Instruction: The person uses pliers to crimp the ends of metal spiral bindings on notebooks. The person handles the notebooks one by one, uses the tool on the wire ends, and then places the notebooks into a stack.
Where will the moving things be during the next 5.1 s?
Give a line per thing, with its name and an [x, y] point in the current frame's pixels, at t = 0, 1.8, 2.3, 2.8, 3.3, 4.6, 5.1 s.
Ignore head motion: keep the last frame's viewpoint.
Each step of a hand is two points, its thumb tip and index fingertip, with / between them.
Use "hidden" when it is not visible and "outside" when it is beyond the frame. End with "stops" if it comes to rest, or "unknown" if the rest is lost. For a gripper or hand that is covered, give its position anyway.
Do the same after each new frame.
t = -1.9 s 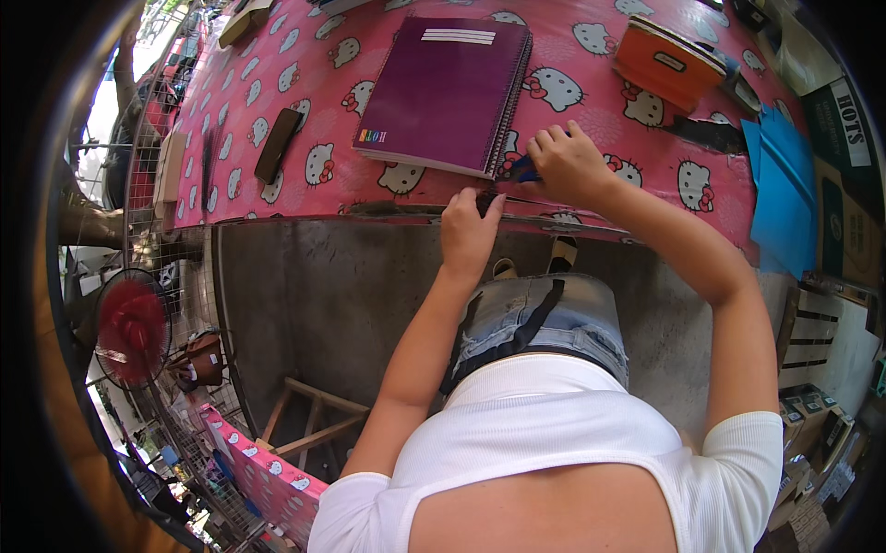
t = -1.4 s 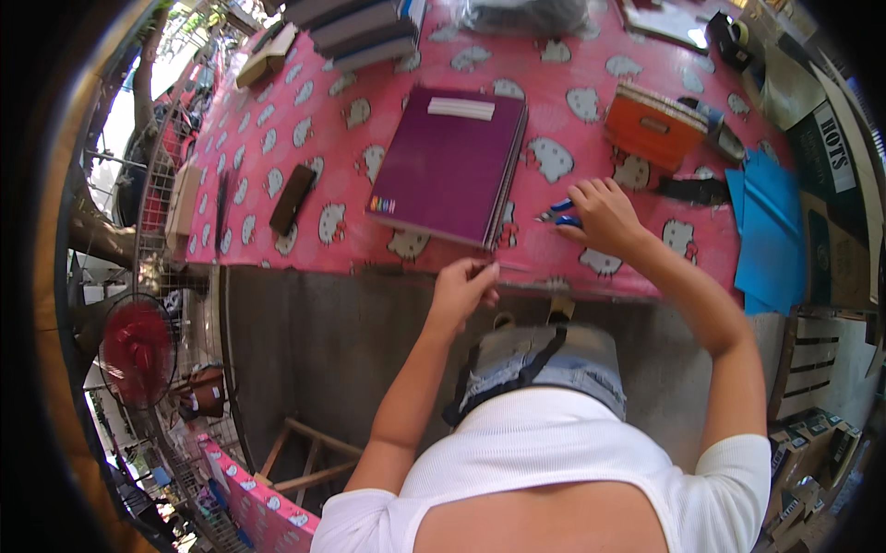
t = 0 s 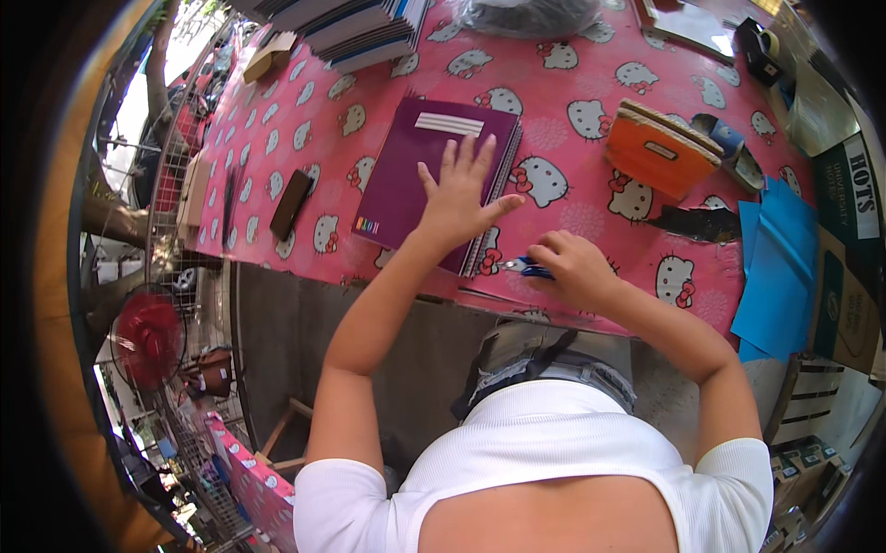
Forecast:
stack of spiral notebooks with purple top cover: [439, 180] [435, 179] [436, 179] [436, 178] [436, 179] [462, 165] [409, 187]
blue-handled pliers: [530, 267] [502, 267] [502, 267] [505, 266] [506, 259] [584, 258] [584, 258]
left hand: [517, 200]/[483, 136] [495, 213]/[491, 153] [497, 211]/[492, 153] [494, 215]/[494, 149] [494, 219]/[499, 148] [398, 236]/[407, 247] [505, 190]/[523, 187]
right hand: [535, 280]/[533, 253] [504, 284]/[515, 260] [505, 279]/[501, 249] [511, 277]/[505, 244] [503, 280]/[520, 261] [479, 124]/[501, 148] [360, 170]/[378, 158]

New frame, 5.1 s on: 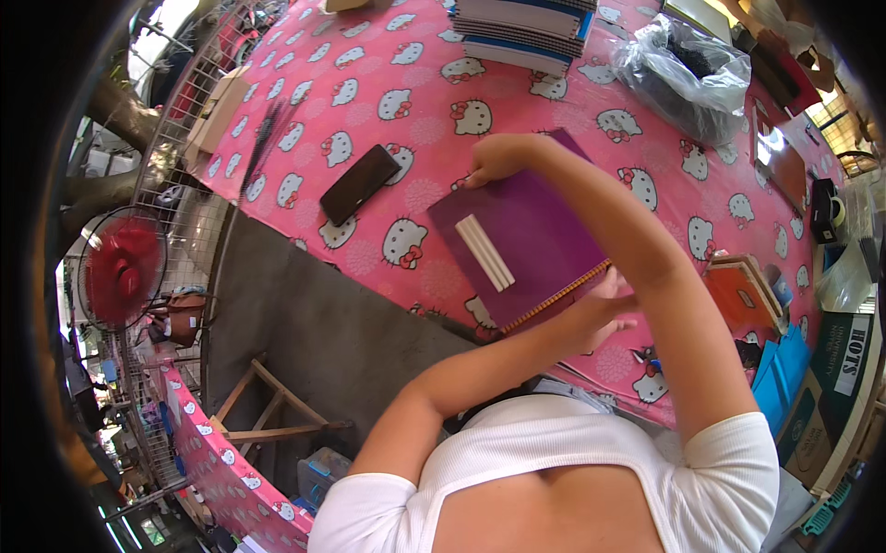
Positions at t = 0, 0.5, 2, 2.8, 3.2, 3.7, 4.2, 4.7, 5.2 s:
stack of spiral notebooks with purple top cover: [529, 232] [532, 229] [546, 246] stops
blue-handled pliers: [653, 362] [653, 362] [570, 344] [567, 347] [581, 344] [567, 342] [574, 341] [575, 342] [563, 340]
left hand: [645, 296]/[642, 285] [432, 160]/[451, 166] [535, 347]/[521, 347] [536, 346]/[523, 347] [532, 343]/[516, 338] [537, 344]/[518, 333] [530, 340]/[514, 325] [526, 337]/[509, 322] [532, 342]/[515, 326]
right hand: [473, 184]/[491, 176] [672, 351]/[697, 316] [556, 353]/[590, 332] [552, 351]/[586, 333] [561, 357]/[594, 337] [553, 352]/[587, 328] [558, 349]/[591, 323] [556, 354]/[587, 338] [550, 354]/[583, 341]

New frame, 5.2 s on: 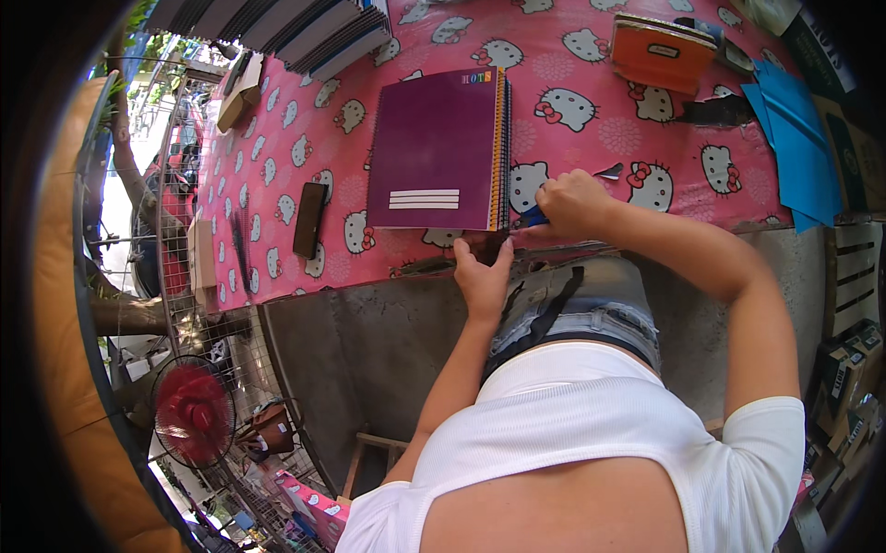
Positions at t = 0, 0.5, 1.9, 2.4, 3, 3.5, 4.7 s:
blue-handled pliers: [532, 217] [527, 216] [590, 127] [536, 207] [527, 204] [532, 206] [534, 205]
left hand: [506, 239]/[483, 236] [510, 242]/[487, 240] [496, 50]/[480, 30] [508, 145]/[504, 114] [508, 145]/[506, 114] [514, 151]/[507, 112] [505, 170]/[513, 115]
right hand: [532, 239]/[558, 208] [531, 239]/[553, 204] [586, 145]/[592, 114] [540, 226]/[529, 197] [531, 228]/[523, 196] [529, 229]/[532, 209] [540, 226]/[536, 197]

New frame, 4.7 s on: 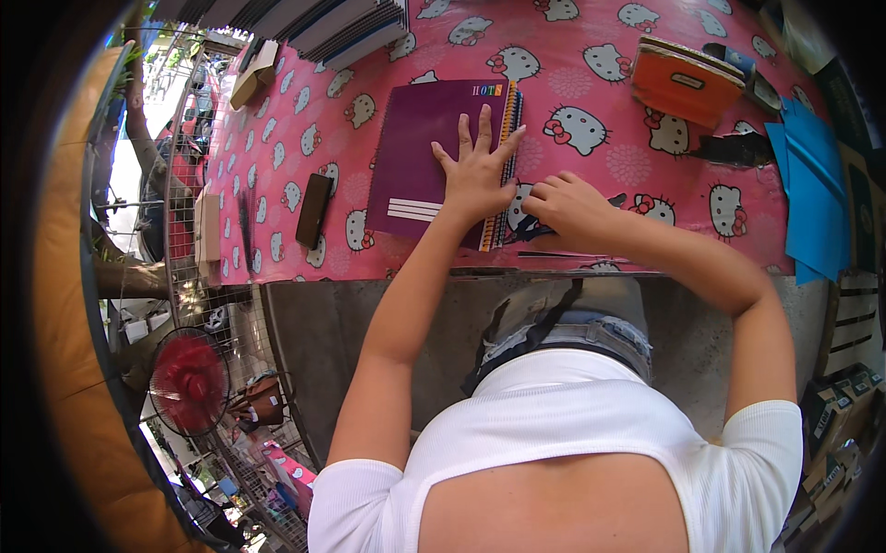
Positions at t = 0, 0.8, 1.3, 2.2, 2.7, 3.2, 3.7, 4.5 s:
stack of spiral notebooks with purple top cover: [443, 160] [445, 159] [443, 160] [443, 159] [443, 161] [447, 165] [444, 157] [427, 138]
blue-handled pliers: [532, 228] [530, 228] [527, 233] [529, 231] [530, 229] [605, 195] stops
left hand: [510, 183]/[524, 129] [511, 189]/[528, 129] [507, 190]/[527, 129] [513, 189]/[526, 130] [515, 189]/[529, 131] [359, 197]/[356, 188] [384, 193]/[396, 187] [420, 178]/[363, 141]
right hand: [537, 246]/[537, 216] [538, 243]/[528, 212] [525, 244]/[530, 212] [537, 248]/[529, 216] [528, 241]/[536, 216] [557, 226]/[565, 178] [472, 190]/[478, 199] [515, 161]/[527, 68]

